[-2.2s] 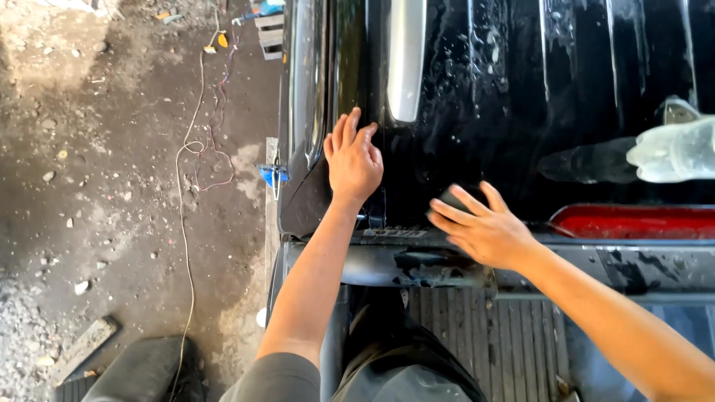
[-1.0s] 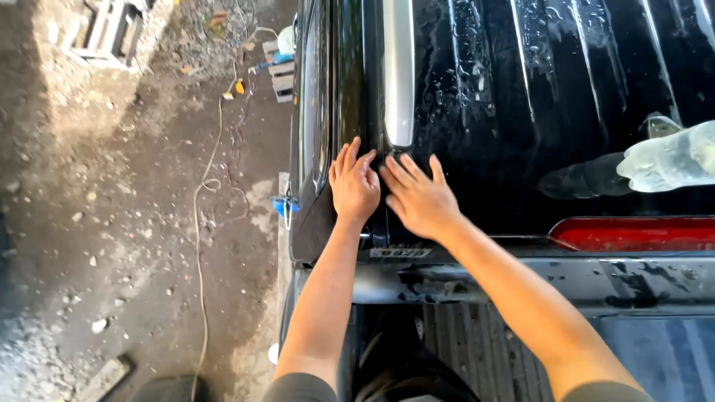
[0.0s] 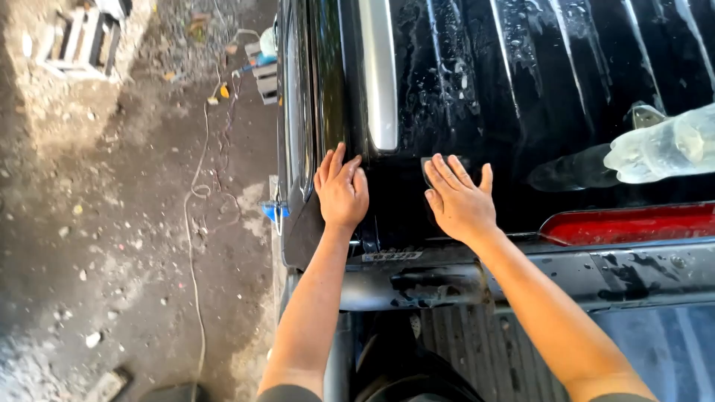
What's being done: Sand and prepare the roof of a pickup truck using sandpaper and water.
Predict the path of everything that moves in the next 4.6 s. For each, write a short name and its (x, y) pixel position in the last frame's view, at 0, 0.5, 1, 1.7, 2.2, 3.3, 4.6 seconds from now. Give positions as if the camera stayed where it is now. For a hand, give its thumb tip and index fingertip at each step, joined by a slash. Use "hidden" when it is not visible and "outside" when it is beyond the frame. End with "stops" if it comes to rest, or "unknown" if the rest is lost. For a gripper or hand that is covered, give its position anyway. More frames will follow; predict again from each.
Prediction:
dark grey sandpaper piece: (439, 173) (415, 173) (391, 172) (390, 234) (403, 212) (418, 166) hidden
right hand: (418, 195)/(418, 166) (386, 248)/(381, 211) (378, 200)/(374, 172) (395, 265)/(382, 235) (404, 246)/(393, 213) (396, 187)/(404, 155) (384, 205)/(381, 174)

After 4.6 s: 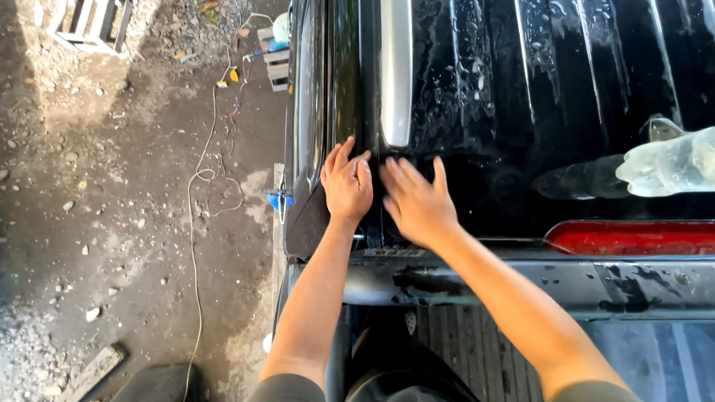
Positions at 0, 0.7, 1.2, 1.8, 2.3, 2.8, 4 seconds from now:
dark grey sandpaper piece: hidden (412, 240) (450, 234) (443, 232) (418, 202) (394, 173) (427, 175)
right hand: (388, 201)/(386, 170) (415, 270)/(402, 239) (443, 266)/(425, 238) (444, 267)/(423, 242) (392, 230)/(386, 201) (382, 203)/(376, 174) (415, 206)/(417, 169)

